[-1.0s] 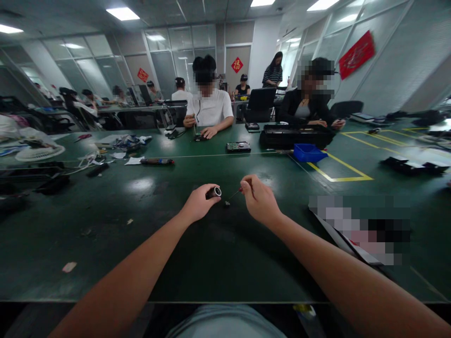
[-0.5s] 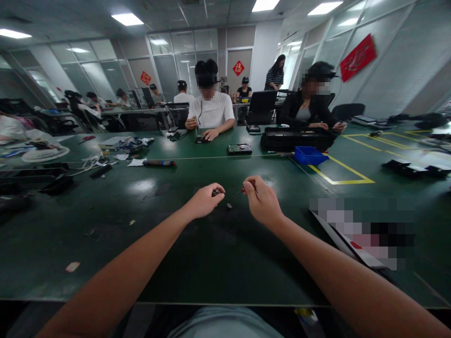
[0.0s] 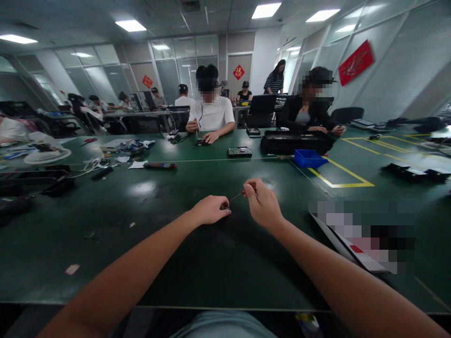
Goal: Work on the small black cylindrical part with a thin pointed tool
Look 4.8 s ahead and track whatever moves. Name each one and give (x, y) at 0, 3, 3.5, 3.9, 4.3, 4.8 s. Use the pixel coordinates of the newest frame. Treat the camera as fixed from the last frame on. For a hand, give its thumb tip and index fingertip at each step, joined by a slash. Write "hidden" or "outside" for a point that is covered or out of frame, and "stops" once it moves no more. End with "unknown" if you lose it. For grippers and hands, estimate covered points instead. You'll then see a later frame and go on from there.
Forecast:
black cylindrical part with silver rim: (223, 206) hidden (153, 189) (223, 204) (218, 202) (218, 203)
right hand: (247, 186)/(244, 189) (241, 190)/(238, 192) (239, 191)/(235, 189) (237, 194)/(233, 189) (238, 191)/(239, 195) (243, 189)/(240, 189)

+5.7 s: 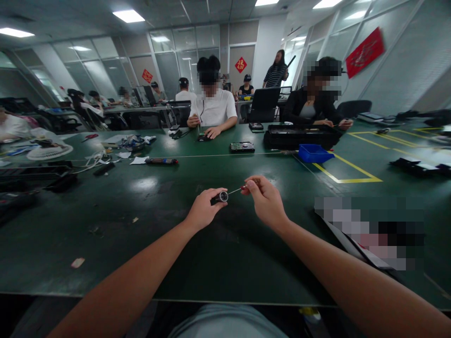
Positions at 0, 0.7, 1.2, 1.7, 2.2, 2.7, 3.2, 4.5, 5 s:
right hand: (248, 181)/(245, 183) (245, 179)/(247, 190) (244, 188)/(243, 189) (246, 183)/(243, 183) (252, 175)/(249, 184) (251, 178)/(247, 182) (241, 184)/(246, 193) (247, 184)/(241, 188) (250, 179)/(245, 184)

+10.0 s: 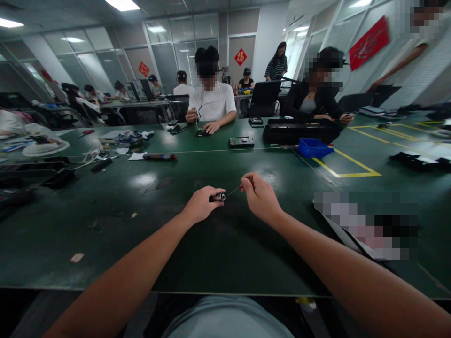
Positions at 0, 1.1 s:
left hand: (222, 204)/(226, 191) (225, 190)/(223, 192)

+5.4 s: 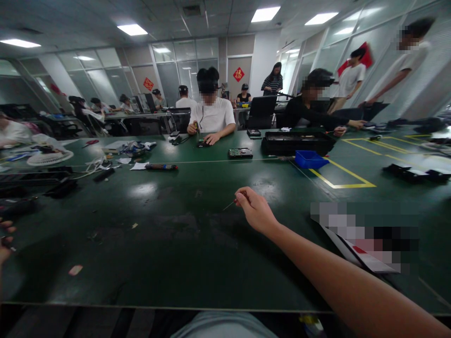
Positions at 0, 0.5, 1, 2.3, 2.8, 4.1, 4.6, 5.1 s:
black cylindrical part with silver rim: hidden hidden (33, 213) (219, 205) (215, 198) (216, 200) stops
right hand: (239, 194)/(235, 197) (238, 194)/(236, 198) (237, 195)/(235, 198) (237, 193)/(238, 198) (244, 190)/(242, 185) (241, 191)/(236, 196) (243, 192)/(236, 190) (241, 191)/(240, 191)

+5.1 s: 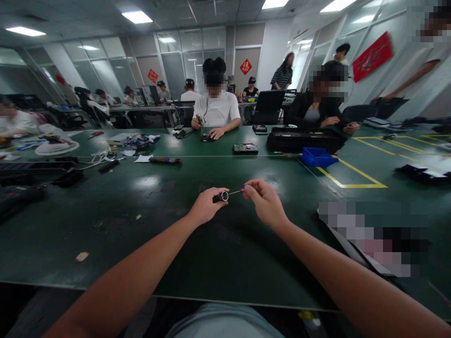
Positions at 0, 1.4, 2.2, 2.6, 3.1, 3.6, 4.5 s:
black cylindrical part with silver rim: (221, 196) (225, 200) (225, 202) (226, 201) (220, 190) (228, 200) (208, 195)
left hand: (226, 203)/(230, 191) (230, 206)/(234, 193) (229, 209)/(234, 197) (229, 208)/(233, 197) (225, 192)/(226, 183) (241, 202)/(238, 203) (218, 187)/(222, 188)

